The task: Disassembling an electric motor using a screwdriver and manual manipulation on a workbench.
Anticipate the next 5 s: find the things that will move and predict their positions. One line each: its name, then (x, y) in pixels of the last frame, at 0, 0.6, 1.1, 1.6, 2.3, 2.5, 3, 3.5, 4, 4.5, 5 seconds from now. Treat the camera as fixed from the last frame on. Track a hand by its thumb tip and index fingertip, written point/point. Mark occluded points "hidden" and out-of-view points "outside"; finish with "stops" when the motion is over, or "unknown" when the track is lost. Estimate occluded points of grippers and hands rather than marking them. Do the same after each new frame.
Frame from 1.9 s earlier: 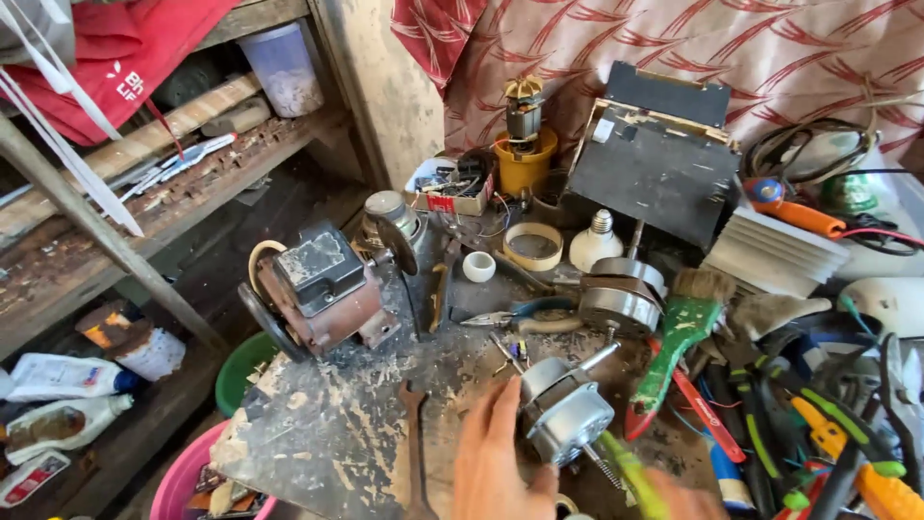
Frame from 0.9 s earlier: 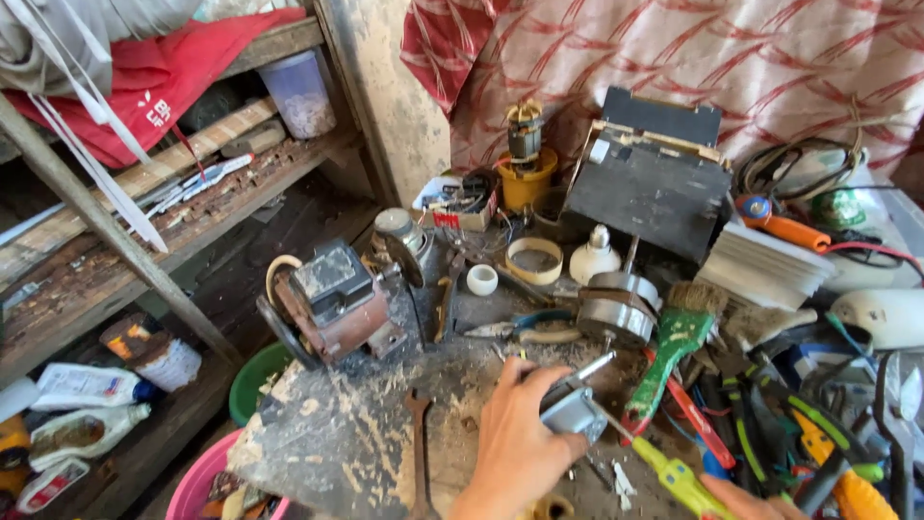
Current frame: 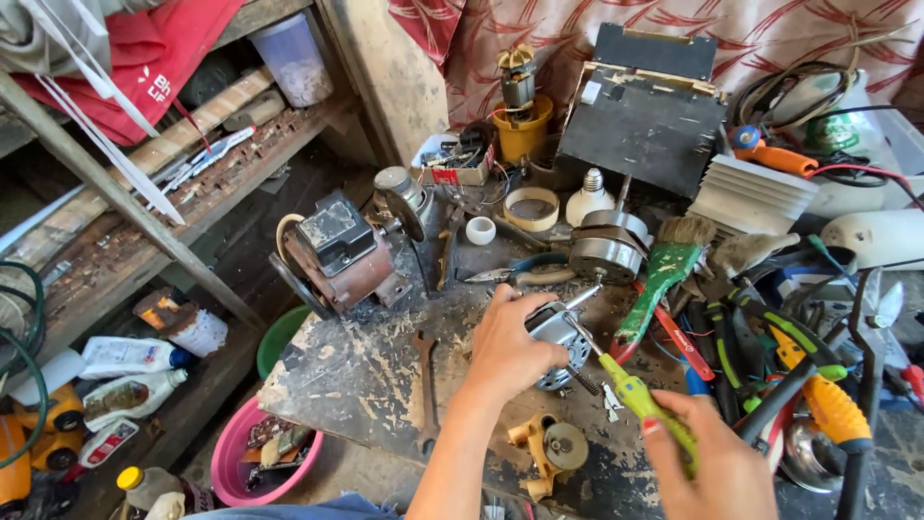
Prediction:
yellow-green screwdriver: (632, 393) (632, 391) (640, 389) (633, 380) (632, 392) (635, 386) (633, 398) (639, 402) (637, 398) (643, 400) (643, 415)
left hand: (568, 357)/(555, 296) (572, 365)/(558, 293) (569, 373)/(555, 303) (561, 371)/(551, 301) (567, 369)/(558, 307) (569, 368)/(560, 309) (567, 372)/(558, 311) stops
right hand: (648, 427)/(646, 406) (636, 422)/(647, 400) (645, 421)/(651, 385) (655, 416)/(652, 375) (643, 424)/(654, 414) (641, 413)/(659, 403) (622, 416)/(659, 404) (627, 426)/(665, 409) (634, 423)/(659, 410) (645, 415)/(659, 408) (637, 417)/(641, 422)

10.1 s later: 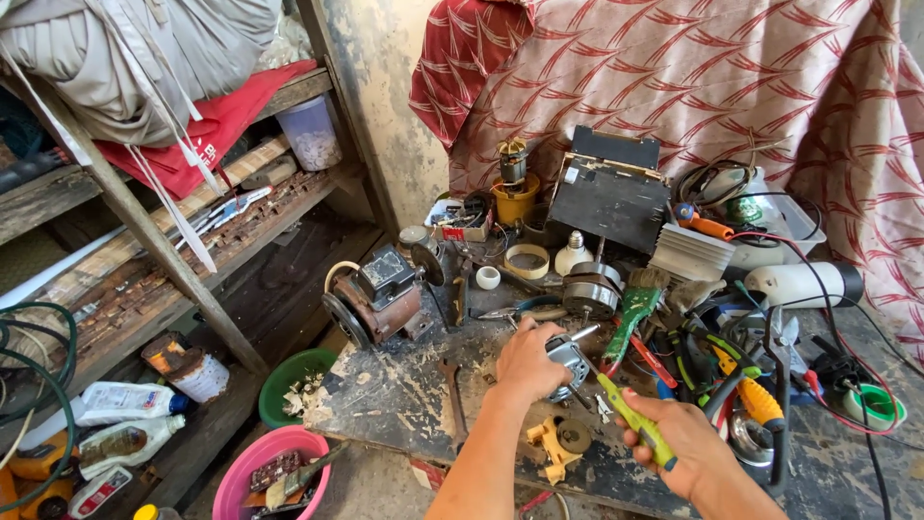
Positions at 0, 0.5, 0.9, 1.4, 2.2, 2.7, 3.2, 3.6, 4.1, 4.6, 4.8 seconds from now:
right hand: (623, 393)/(619, 407) (616, 415)/(628, 409) (617, 403)/(616, 413) (618, 414)/(638, 408) (617, 415)/(629, 407) (626, 397)/(620, 412) (624, 413)/(637, 402) (616, 406)/(623, 409) (624, 407)/(619, 414) (625, 421)/(629, 404) (622, 415)/(617, 415)

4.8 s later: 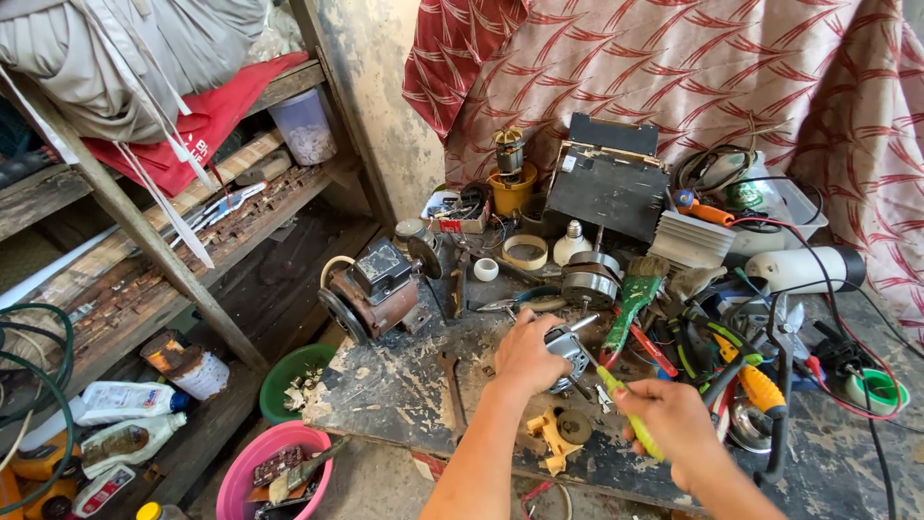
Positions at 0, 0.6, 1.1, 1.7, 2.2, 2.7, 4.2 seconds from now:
left hand: (571, 369)/(565, 325) (573, 371)/(565, 324) (572, 371)/(564, 325) (572, 371)/(565, 325) (571, 371)/(564, 324) (573, 372)/(568, 326) (533, 404)/(509, 350)
right hand: (621, 400)/(617, 400) (623, 403)/(629, 388) (614, 405)/(630, 394) (608, 397)/(618, 393) (618, 381)/(614, 394) (624, 382)/(621, 403) (631, 418)/(633, 383)

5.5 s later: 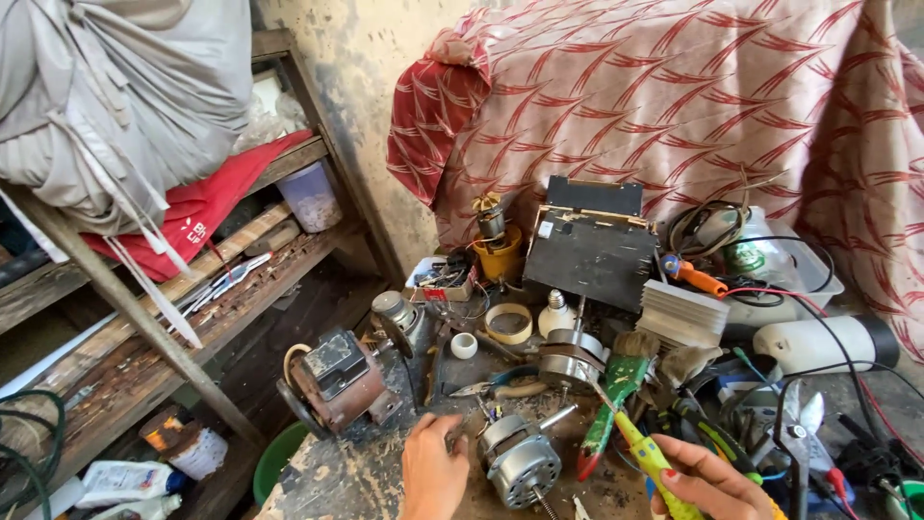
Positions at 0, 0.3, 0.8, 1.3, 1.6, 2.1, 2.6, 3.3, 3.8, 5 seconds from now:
small silver electric motor: (518, 459) (522, 459) (531, 460) (515, 451) (530, 451) (525, 450) (525, 450) (521, 450) (495, 441) (524, 453)
yellow-green screwdriver: (640, 445) (648, 453) (650, 455) (660, 452) (659, 462) (649, 469) (649, 471) (626, 497) (620, 496) (606, 489)
left hand: (458, 440)/(459, 418) (483, 422)/(489, 400) (557, 477)/(546, 398) (530, 445)/(503, 390) (548, 458)/(515, 398) outside/(501, 503) outside (534, 490)/(498, 415) (503, 455)/(461, 401) (536, 477)/(515, 408)
right hand: (667, 474)/(653, 442) (672, 471)/(658, 438) (669, 467)/(655, 438) (682, 463)/(662, 435) (680, 473)/(661, 442) (670, 482)/(651, 453) (669, 479)/(650, 452) (640, 512)/(627, 480) (632, 517)/(620, 476) (618, 508)/(603, 470)

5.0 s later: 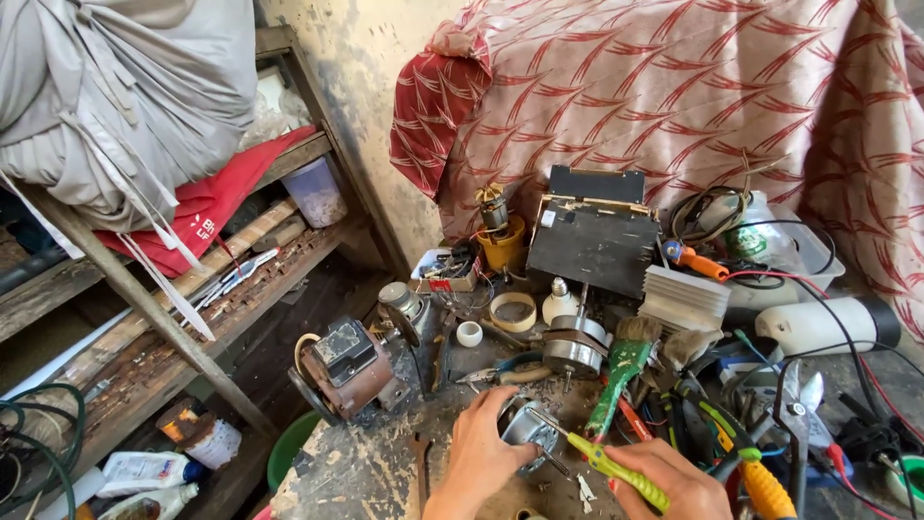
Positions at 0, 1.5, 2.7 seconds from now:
right hand: (615, 479)/(600, 445) (620, 481)/(611, 447) (605, 487)/(606, 467)

